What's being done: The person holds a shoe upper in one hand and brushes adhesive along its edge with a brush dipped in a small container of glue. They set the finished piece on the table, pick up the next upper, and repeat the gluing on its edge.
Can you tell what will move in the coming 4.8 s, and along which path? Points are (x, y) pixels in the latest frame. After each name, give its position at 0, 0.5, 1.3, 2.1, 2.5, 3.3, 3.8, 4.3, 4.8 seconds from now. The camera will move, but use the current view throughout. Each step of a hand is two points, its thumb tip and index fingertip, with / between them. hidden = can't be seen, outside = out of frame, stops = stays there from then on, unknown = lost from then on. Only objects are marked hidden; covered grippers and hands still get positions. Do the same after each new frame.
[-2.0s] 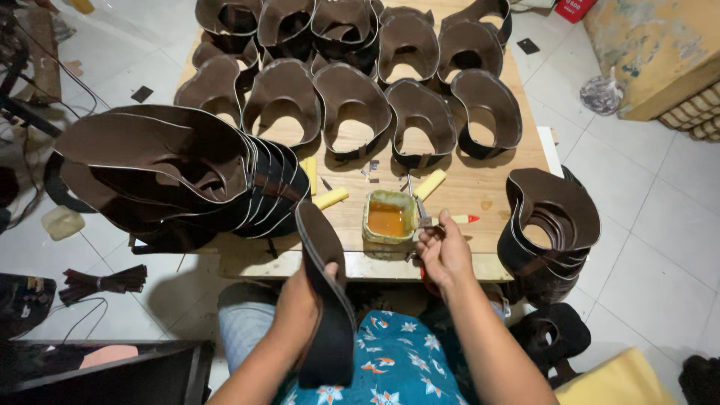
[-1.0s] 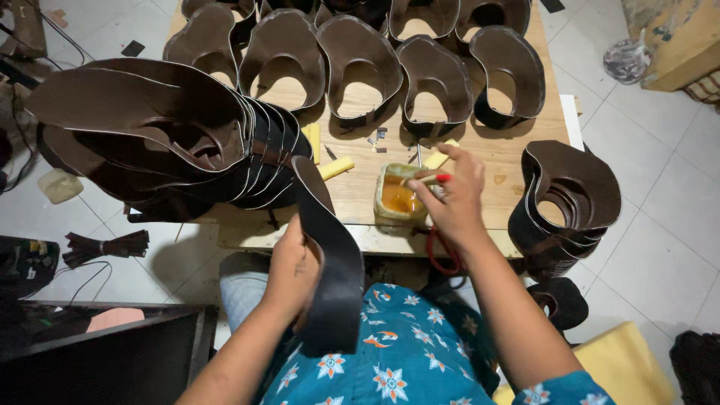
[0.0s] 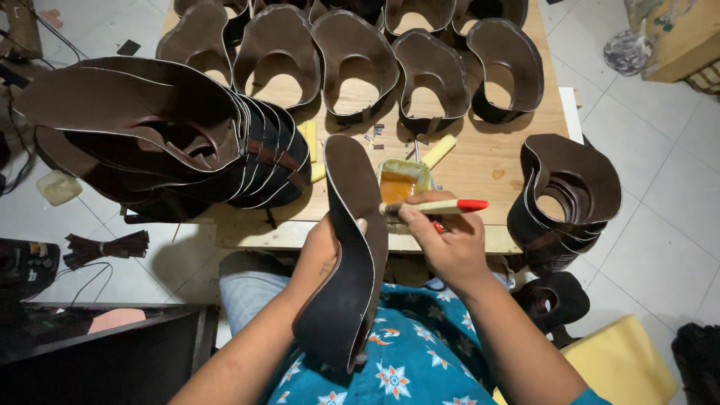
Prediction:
black shoe upper with brown lining: (349, 254) (341, 244) (325, 239) (298, 259) (311, 222) (341, 246) (339, 235) (335, 260) (322, 268)
glue brush with red tip: (435, 207) (435, 230) (416, 257) (437, 181) (445, 214) (425, 222) (434, 225) (411, 236) (425, 225)
left hand: (367, 221)/(371, 218) (351, 209)/(364, 208) (351, 214)/(359, 216) (346, 261)/(339, 249) (357, 234)/(355, 216) (358, 234)/(361, 235) (351, 247)/(354, 223) (361, 238)/(364, 219) (347, 228)/(351, 214)
right hand: (410, 218)/(411, 205) (407, 243)/(407, 227) (393, 265)/(395, 252) (426, 189)/(430, 179) (419, 231)/(418, 222) (401, 234)/(403, 224) (407, 236)/(410, 224) (389, 246)/(392, 236) (404, 237)/(402, 229)

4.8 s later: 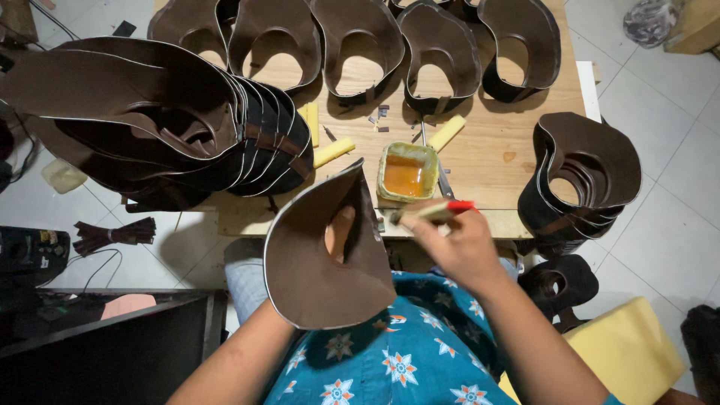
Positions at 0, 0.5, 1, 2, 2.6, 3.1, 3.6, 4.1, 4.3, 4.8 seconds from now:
black shoe upper with brown lining: (326, 256) (314, 268) (338, 258) (342, 279) (342, 267) (350, 272) (343, 269) (353, 264) (345, 262) (352, 249)
glue brush with red tip: (432, 211) (434, 164) (440, 194) (446, 191) (430, 219) (425, 226) (437, 220) (422, 215) (431, 208) (424, 212)
left hand: (351, 216)/(355, 201) (345, 242)/(343, 221) (360, 202)/(373, 202) (365, 214)/(367, 189) (357, 207)/(348, 175) (355, 214)/(341, 182) (351, 219)/(352, 210) (364, 217)/(368, 209) stops
right hand: (411, 225)/(409, 216) (419, 174)/(427, 166) (421, 205)/(416, 198) (426, 203)/(420, 202) (410, 231)/(412, 224) (403, 241)/(403, 237) (414, 231)/(410, 221) (401, 230)/(402, 219) (405, 217)/(408, 210) (401, 210)/(407, 196)

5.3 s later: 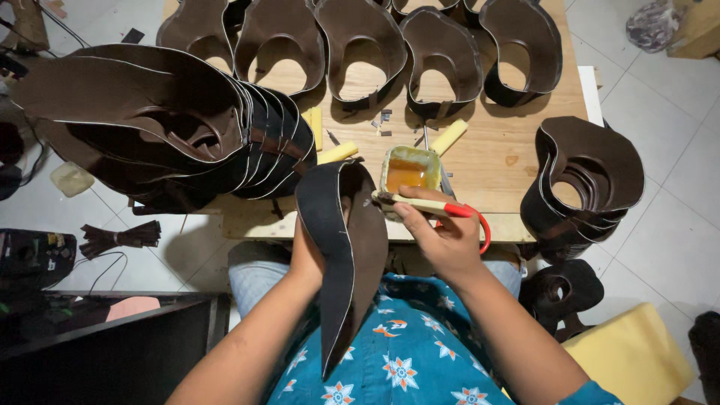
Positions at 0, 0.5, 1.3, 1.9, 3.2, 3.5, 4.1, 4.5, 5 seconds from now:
black shoe upper with brown lining: (342, 253) (341, 256) (348, 246) (329, 246) (352, 233) (343, 231) (336, 245) (320, 273) (340, 304)
glue brush with red tip: (423, 205) (432, 213) (412, 215) (425, 172) (443, 209) (441, 226) (452, 220) (456, 221) (449, 218)
left hand: (339, 202)/(344, 194) (361, 242)/(355, 228) (360, 231)/(355, 214) (355, 242)/(355, 210) (373, 233)/(374, 218) (362, 227)/(365, 199) (368, 228)/(379, 224) (371, 239)/(372, 224) (368, 243)/(386, 236)
right hand: (402, 213)/(403, 195) (407, 224)/(410, 212) (394, 223)/(396, 212) (411, 181)/(420, 175) (421, 216)/(417, 204) (420, 236)/(415, 228) (429, 228)/(426, 213) (432, 230)/(427, 221) (428, 223)/(423, 210)

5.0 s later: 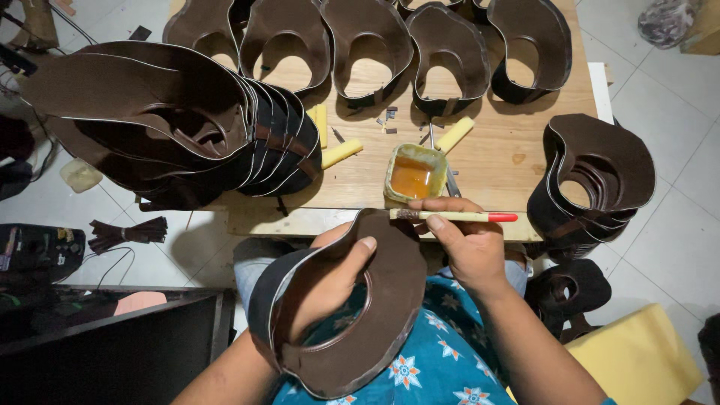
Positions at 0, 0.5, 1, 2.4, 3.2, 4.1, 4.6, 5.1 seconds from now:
black shoe upper with brown lining: (343, 301) (342, 304) (339, 308) (323, 261) (340, 286) (357, 267) stops
glue brush with red tip: (454, 216) (456, 219) (454, 210) (447, 169) (469, 189) (468, 186) (478, 191) (467, 193)
left hand: (372, 240)/(391, 234) (375, 239)/(394, 226) (372, 251)/(389, 244) (324, 209)/(324, 166) (366, 231)/(383, 220) (374, 207)/(374, 174) (393, 236)/(400, 214) (393, 237)/(398, 215)
right hand: (433, 221)/(428, 208) (434, 222)/(430, 209) (434, 217)/(430, 202) (434, 177)/(441, 167) (446, 196)/(440, 184) (450, 192)/(449, 185) (458, 196)/(454, 184) (446, 199)/(443, 189)

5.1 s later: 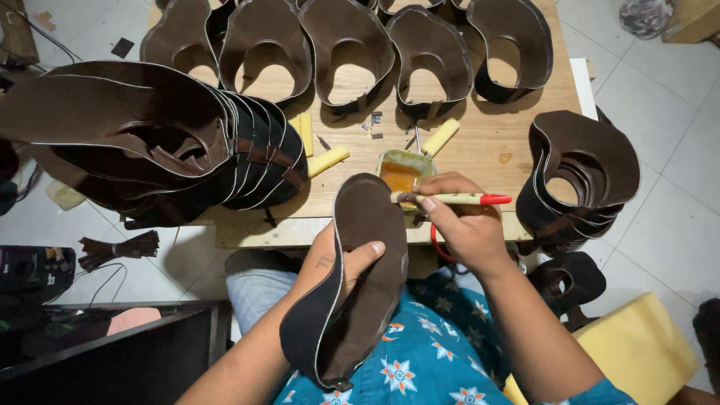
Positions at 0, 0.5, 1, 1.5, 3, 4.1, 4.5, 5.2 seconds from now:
black shoe upper with brown lining: (349, 281) (343, 282) (341, 267) (347, 275) (346, 250) (334, 240) (334, 232) (350, 214)
glue brush with red tip: (451, 198) (462, 208) (451, 225) (445, 197) (438, 237) (466, 196) (453, 198) (453, 198)
left hand: (379, 246)/(383, 224) (376, 260)/(381, 240) (370, 242)/(377, 227) (378, 257)/(387, 237) (365, 232)/(371, 223) (345, 222)/(346, 212) (339, 219)/(337, 220) (370, 230)/(363, 232)
right hand: (431, 205)/(427, 195) (445, 213)/(440, 201) (429, 230)/(427, 221) (423, 205)/(420, 188) (415, 242)/(412, 227) (460, 187)/(446, 200) (460, 191)/(439, 215) (433, 266)/(399, 220)

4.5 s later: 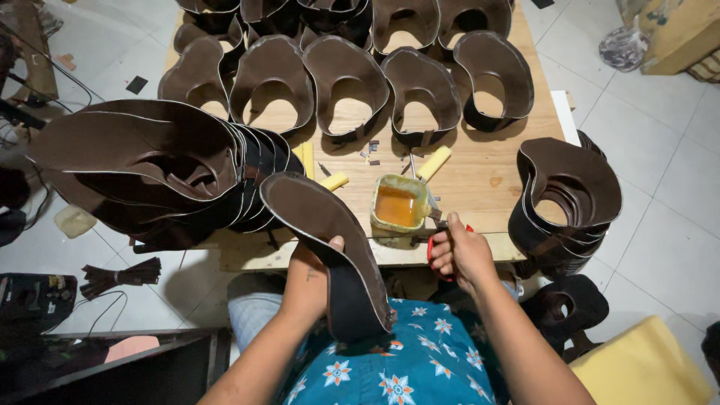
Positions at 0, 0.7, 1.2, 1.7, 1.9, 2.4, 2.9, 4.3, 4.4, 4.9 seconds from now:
black shoe upper with brown lining: (334, 254) (350, 238) (536, 57) (561, 27) (541, 37) (538, 47) stops
black shoe upper with brown lining: (568, 187) (568, 187) (568, 187) (568, 187) (568, 187) (568, 187) (569, 187) (434, 213) (429, 221) (406, 252)
left hand: (339, 242)/(337, 243) (369, 252)/(362, 255) (350, 210)/(351, 206) (352, 221)/(349, 219) (352, 227)/(348, 226) (354, 219)/(351, 216) (353, 224)/(351, 212) (394, 275)/(377, 217) (392, 279)/(375, 220) (339, 265)/(326, 210)
right hand: (454, 215)/(436, 239) (428, 285)/(396, 242) (572, 97)/(530, 92) (572, 17)/(571, 40) (531, 30)/(575, 50) (557, 50)/(580, 57) (534, 217)/(537, 212) (465, 235)/(457, 224) (451, 251)/(445, 231) (414, 271)/(409, 248)

